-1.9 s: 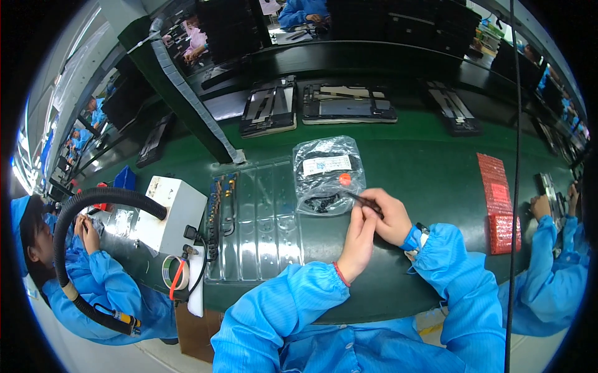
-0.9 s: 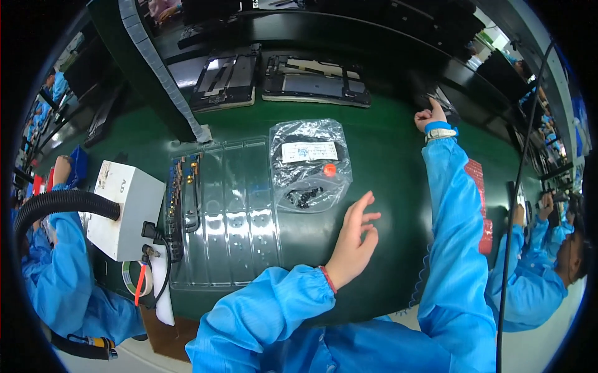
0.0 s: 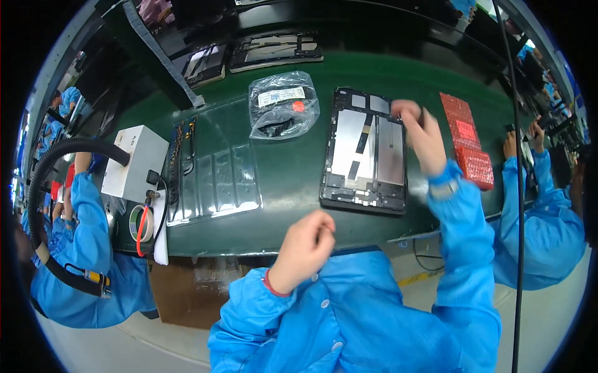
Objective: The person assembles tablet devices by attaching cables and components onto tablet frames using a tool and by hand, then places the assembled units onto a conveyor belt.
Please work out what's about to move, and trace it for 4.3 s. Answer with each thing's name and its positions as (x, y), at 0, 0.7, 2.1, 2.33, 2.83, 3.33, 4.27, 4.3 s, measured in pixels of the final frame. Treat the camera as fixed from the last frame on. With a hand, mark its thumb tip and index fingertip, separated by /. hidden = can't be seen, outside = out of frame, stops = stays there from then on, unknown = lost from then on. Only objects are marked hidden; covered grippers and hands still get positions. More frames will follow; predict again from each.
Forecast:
tablet frame with silver backing: (366, 149) (336, 189) (327, 187) stops
black tweezers: (421, 116) (426, 220) (307, 125) (310, 128) (314, 125) (382, 244) hidden hidden
left hand: (329, 229)/(329, 225) (286, 244)/(269, 223) (264, 141)/(269, 130) (263, 141)/(269, 130) (259, 137)/(264, 126) (181, 256)/(189, 240) (127, 307)/(125, 294) (128, 309)/(126, 295)
right hand: (403, 116)/(399, 108) (415, 223)/(413, 201) (290, 134)/(286, 125) (290, 138)/(290, 130) (293, 134)/(292, 126) (358, 265)/(350, 251) (124, 283)/(124, 286) (125, 284)/(124, 287)

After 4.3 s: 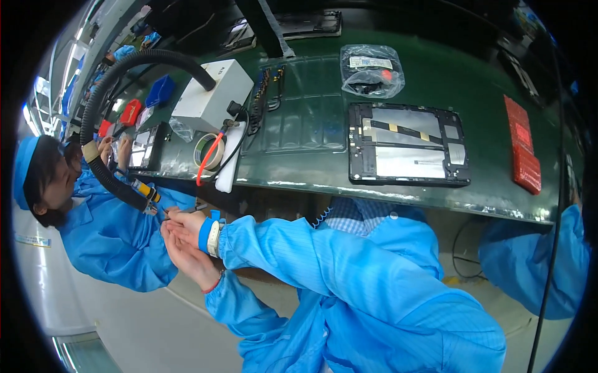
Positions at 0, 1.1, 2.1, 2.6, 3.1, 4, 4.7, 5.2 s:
black tweezers: hidden (437, 105) (439, 110) (440, 111) (461, 97) (446, 102) (443, 103) (448, 103)
left hand: (166, 234)/(167, 222) (391, 108)/(398, 106) unknown
right hand: (169, 210)/(167, 215) (418, 111)/(416, 106) (421, 116)/(417, 107) (421, 116)/(417, 108) (445, 96)/(438, 98) (435, 101)/(430, 101) stops

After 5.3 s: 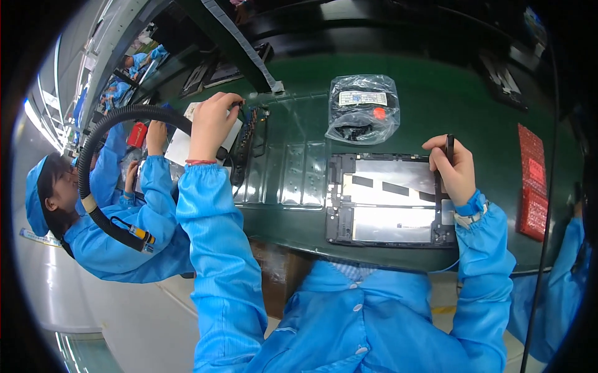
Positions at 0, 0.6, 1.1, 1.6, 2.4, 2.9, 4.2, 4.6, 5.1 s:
black tweezers: (449, 149) (466, 150) (448, 162) (465, 153) (444, 178) (437, 178) (440, 160) (433, 159) (440, 163)
thin black flex cable: (245, 101) (339, 113) (438, 143) (441, 134) (426, 132) (423, 129) (411, 135) (391, 126) (416, 137)
left hand: (235, 106)/(238, 100) (415, 146)/(431, 145) (426, 165)/(435, 143) (409, 147)/(418, 134) (414, 152)/(418, 143) (410, 155)/(418, 146) (241, 268)/(240, 263) (230, 259)/(231, 256) (391, 115)/(394, 93)
right hand: (433, 148)/(424, 147) (438, 148)/(423, 144) (422, 161)/(414, 163) (435, 147)/(430, 140) (423, 160)/(424, 149) (421, 160)/(421, 147) (427, 156)/(420, 140) (422, 156)/(417, 140) (423, 157)/(418, 147)

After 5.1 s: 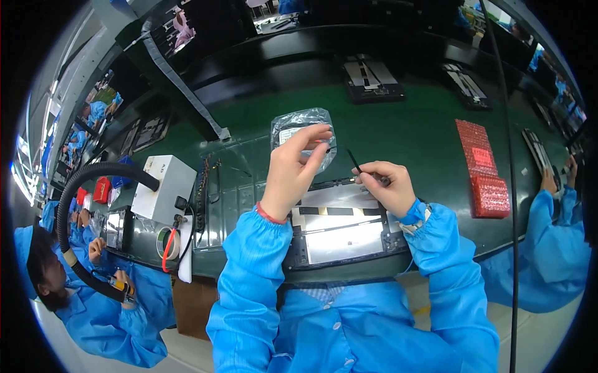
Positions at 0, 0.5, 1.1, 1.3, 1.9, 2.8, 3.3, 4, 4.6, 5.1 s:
black tweezers: (378, 178) (387, 183) (386, 193) (390, 190) (382, 196) (401, 186) (393, 185) (378, 186) (360, 209) (412, 178)
thin black flex cable: (352, 159) (355, 169) (351, 176) (352, 175) (350, 173) (363, 173) (359, 172) (361, 167) (341, 184) (358, 189)
left hand: (323, 147)/(322, 126) (329, 167)/(323, 150) (347, 181)/(342, 164) (345, 176)/(341, 166) (345, 175)/(343, 166) (243, 138)/(241, 137) (254, 141)/(254, 143) (322, 170)/(323, 163) (334, 190)/(339, 167) (335, 196)/(345, 170)
right hand: (362, 176)/(355, 169) (365, 178)/(359, 166) (360, 181)/(357, 170) (361, 180)/(359, 171) (359, 180)/(356, 169) (370, 175)/(366, 167) (366, 175)/(363, 165) (370, 169)/(363, 163) (359, 192)/(349, 183) (391, 176)/(384, 165)

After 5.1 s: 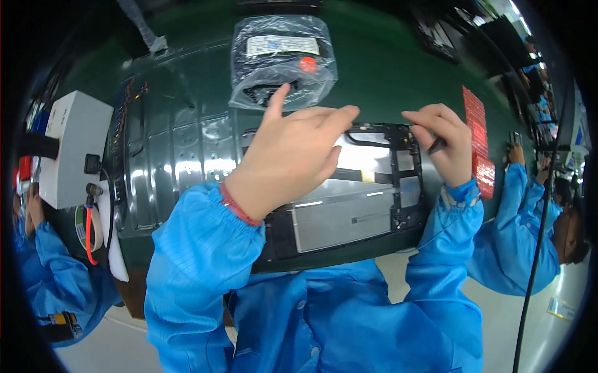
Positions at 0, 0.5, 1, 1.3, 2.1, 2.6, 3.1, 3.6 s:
tablet frame with silver backing: (336, 188) (336, 188) (336, 188) (336, 188) (336, 188) (331, 190) (336, 215) (466, 250)
black tweezers: (436, 145) (452, 153) (423, 151) (412, 148) (431, 157) (357, 164) (361, 182) hidden
thin black flex cable: (366, 141) (377, 142) (365, 139) (365, 136) (351, 137) stops
left hand: (331, 146)/(355, 112) (327, 147)/(343, 129) (318, 150)/(340, 138) (335, 153)/(342, 148) (324, 249)/(335, 225) (322, 284)/(334, 248) (326, 283)/(337, 249) (403, 295)/(413, 268)
right hand: (407, 133)/(403, 117) (424, 140)/(426, 128) (412, 141)/(411, 126) (409, 141)/(408, 125) (414, 136)/(418, 114) (353, 147)/(348, 125) (358, 171)/(349, 144) (448, 206)/(446, 153)

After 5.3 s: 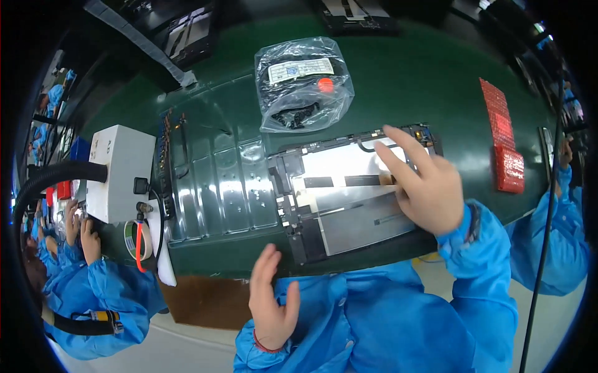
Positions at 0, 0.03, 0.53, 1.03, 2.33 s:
tablet frame with silver backing: (353, 191) (351, 190) (406, 141) (425, 69) (416, 13)
black foam pad: hidden hidden hidden (425, 101) (419, 21)
thin black flex cable: (374, 147) (374, 147) (405, 97) hidden hidden
left hand: (292, 285)/(279, 260) (295, 284)/(283, 256) (392, 248)/(380, 196) (404, 211)/(419, 155) (381, 182)/(399, 164)
right hand: (402, 184)/(387, 154) (407, 194)/(392, 165) (435, 206)/(448, 171) (422, 123)/(436, 97) (385, 45)/(386, 31)

